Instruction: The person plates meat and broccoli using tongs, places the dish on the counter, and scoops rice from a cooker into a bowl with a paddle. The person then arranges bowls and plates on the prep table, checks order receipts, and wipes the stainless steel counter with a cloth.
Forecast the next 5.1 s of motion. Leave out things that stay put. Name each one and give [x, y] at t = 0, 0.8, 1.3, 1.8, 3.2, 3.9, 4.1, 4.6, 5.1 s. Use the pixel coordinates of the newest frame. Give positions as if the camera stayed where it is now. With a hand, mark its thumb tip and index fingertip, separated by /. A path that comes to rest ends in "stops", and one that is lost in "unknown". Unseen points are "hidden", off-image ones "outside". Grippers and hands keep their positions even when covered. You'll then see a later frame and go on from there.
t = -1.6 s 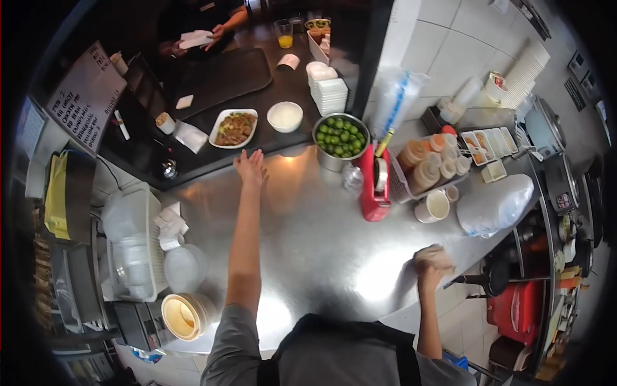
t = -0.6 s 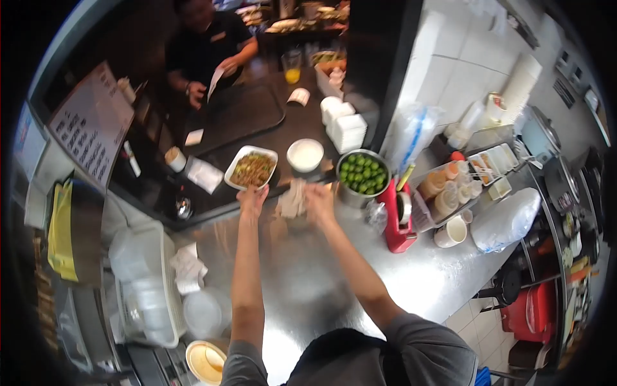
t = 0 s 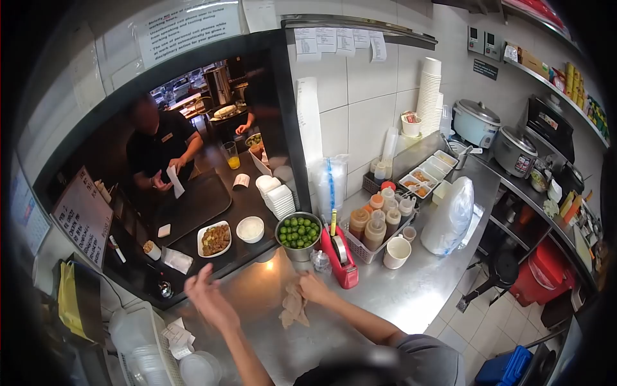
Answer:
beige wiping cloth: [293, 305] [293, 305] [293, 305] [293, 305] [348, 330] [352, 334] stops
paper order receipt: [306, 43] [316, 43] [207, 307] [176, 334] [224, 334] hidden hidden hidden hidden
left hand: [202, 291]/[194, 277] [403, 286]/[377, 256] [207, 293]/[182, 289] [178, 334]/[168, 336] [364, 340]/[358, 340] [469, 298]/[467, 293] [500, 335]/[496, 335] unknown
right hand: [297, 285]/[296, 281] [305, 80]/[296, 62] [308, 309]/[288, 301] [310, 353]/[297, 344] [423, 301]/[414, 299] [496, 295]/[489, 293] [511, 345]/[504, 343] unknown

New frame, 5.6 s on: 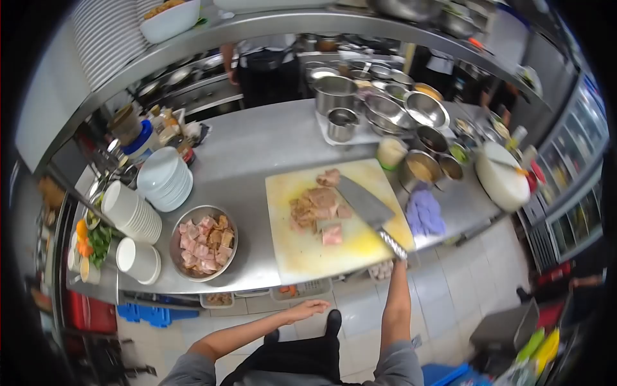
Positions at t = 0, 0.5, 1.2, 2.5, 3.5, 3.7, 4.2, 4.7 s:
large white bowl: hidden hidden hidden [279, 343] outside outside outside [60, 298]
large white bowl: hidden hidden hidden hidden hidden [267, 341] [82, 336] [59, 236]
left hand: [324, 309]/[328, 308] [324, 332]/[324, 332] [381, 280]/[381, 279] [283, 353]/[284, 349] outside outside outside [64, 313]/[66, 310]
right hand: [405, 253]/[406, 249] [403, 242]/[402, 238] [393, 241]/[392, 236] [376, 249]/[374, 240] [280, 325]/[278, 312] [262, 346]/[260, 335] [86, 331]/[84, 327] [61, 240]/[64, 232]

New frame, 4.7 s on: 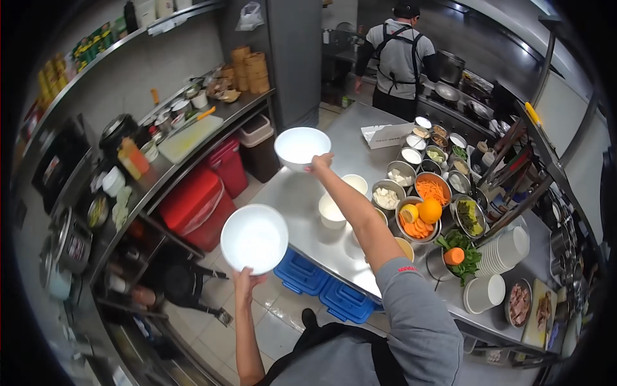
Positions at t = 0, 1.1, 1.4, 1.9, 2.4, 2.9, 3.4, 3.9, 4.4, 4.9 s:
large white bowl: [255, 238] [306, 177] stops
large white bowl: [303, 148] [340, 146] stops
round white plate: hidden hidden hidden hidden [521, 230] [549, 260] [533, 291] [389, 371] [361, 385] outside
left hand: [252, 270]/[250, 259] [238, 267]/[244, 270] [295, 362]/[284, 363] [328, 373]/[315, 373] [327, 385]/[318, 383] [434, 343]/[435, 340] [525, 290]/[518, 281] outside/[371, 380] outside outside
right hand: [314, 158]/[327, 155] [552, 231]/[553, 223] [523, 234]/[528, 229] [524, 241]/[527, 243] [533, 232]/[529, 229] [562, 267]/[562, 264] [573, 265]/[568, 250] [517, 236]/[523, 238] [523, 232]/[520, 227] [426, 309]/[411, 290]

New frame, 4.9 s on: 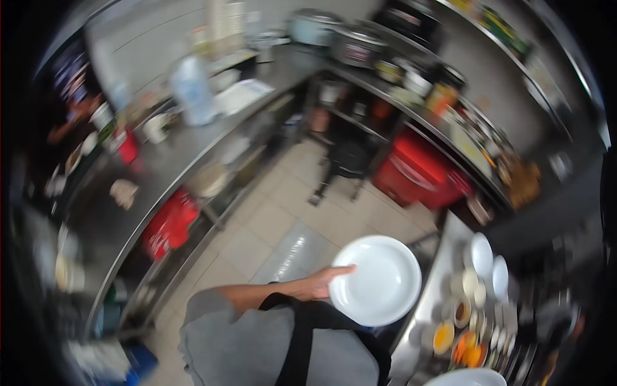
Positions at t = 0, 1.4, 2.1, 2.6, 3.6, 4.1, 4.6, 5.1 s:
round white plate: [374, 281] [339, 148] [430, 179] [471, 195] [505, 291] [507, 295] [513, 275] [513, 275]
round white plate: hidden [376, 150] [444, 180] [484, 201] [497, 245] [493, 237] [477, 181] [421, 127]
round white plate: [467, 379] [374, 157] [440, 183] [482, 204] [489, 246] [485, 239] [479, 199] [452, 131]
left hand: [352, 268]/[362, 270] [344, 155]/[344, 161] [432, 162]/[430, 174] [482, 184]/[480, 199] [512, 280]/[507, 282] [510, 285]/[511, 279] [485, 176]/[483, 186] [414, 116]/[415, 123]
right hand: [463, 348]/[460, 339] [397, 152]/[393, 157] [462, 180]/[456, 187] [494, 209]/[489, 209] [501, 227]/[495, 238] [499, 221]/[491, 232] [493, 200]/[485, 207] [463, 136]/[458, 135]

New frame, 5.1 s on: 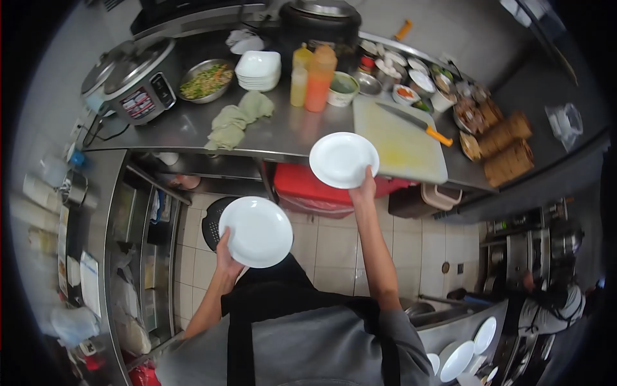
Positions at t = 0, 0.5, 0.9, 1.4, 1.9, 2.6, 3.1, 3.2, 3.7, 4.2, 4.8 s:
large white bowl: [456, 361] [456, 361] [456, 361] [456, 361] [456, 361] [456, 361] [456, 361] [456, 361] [456, 361] [456, 361] [418, 372]
round white plate: [255, 232] [215, 181] [190, 104] [186, 94] [188, 75] [190, 80] [194, 82] [198, 82] [235, 98] [271, 111] [385, 240]
round white plate: [344, 160] [316, 134] [320, 131] stops
white paper napkin: hidden hidden hidden [254, 49] [226, 38] [187, 79] [188, 80] [192, 79] [233, 94] [269, 107] [387, 231]
white paper napkin: hidden hidden hidden hidden hidden [253, 46] [247, 40] [242, 39] [309, 129] [326, 130] [319, 133]
left hand: [229, 227]/[244, 224] [187, 181]/[204, 177] [166, 108]/[182, 105] [164, 100]/[178, 96] [171, 80]/[184, 77] [167, 89]/[179, 81] [162, 89]/[179, 82] [164, 87]/[182, 83] [201, 87]/[221, 89] [243, 86]/[261, 95] [371, 220]/[386, 223]
right hand: [370, 166]/[361, 161] [334, 138]/[349, 131] [272, 74]/[274, 73] [249, 50]/[256, 54] [220, 44]/[221, 43] [246, 50]/[250, 52] [246, 40]/[246, 41] [248, 39]/[247, 40] [327, 123]/[329, 126] [305, 128]/[316, 114] [417, 357]/[388, 375]

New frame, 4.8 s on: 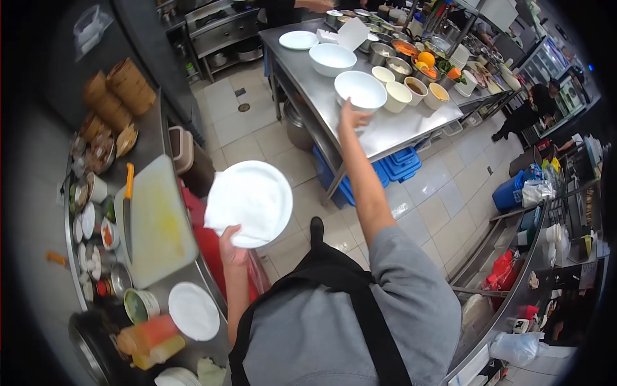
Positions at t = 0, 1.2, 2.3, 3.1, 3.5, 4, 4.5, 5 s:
large white bowl: [360, 92] [314, 76] [326, 71] [341, 62] stops
large white bowl: [333, 60] [333, 60] [361, 35] [353, 100] [268, 146] [180, 313] [183, 312] [265, 211]
round white plate: [251, 204] [310, 102] [321, 90] [335, 74] stops
round white plate: [194, 311] [194, 311] [194, 311] [194, 311] [194, 312] [211, 316] [207, 314] [268, 234]
left hand: [239, 227]/[234, 208] [284, 81]/[299, 83] [308, 78]/[308, 77] [304, 111]/[278, 107] [211, 319]/[203, 340] [183, 355]/[186, 348] [182, 341]/[183, 329] [240, 228]/[243, 220]
right hand: [344, 100]/[372, 117] [339, 87]/[335, 79] [373, 49]/[368, 52] [374, 113]/[369, 108] [299, 144]/[288, 139] [183, 290]/[176, 287] [189, 293]/[189, 289] [294, 203]/[287, 192]

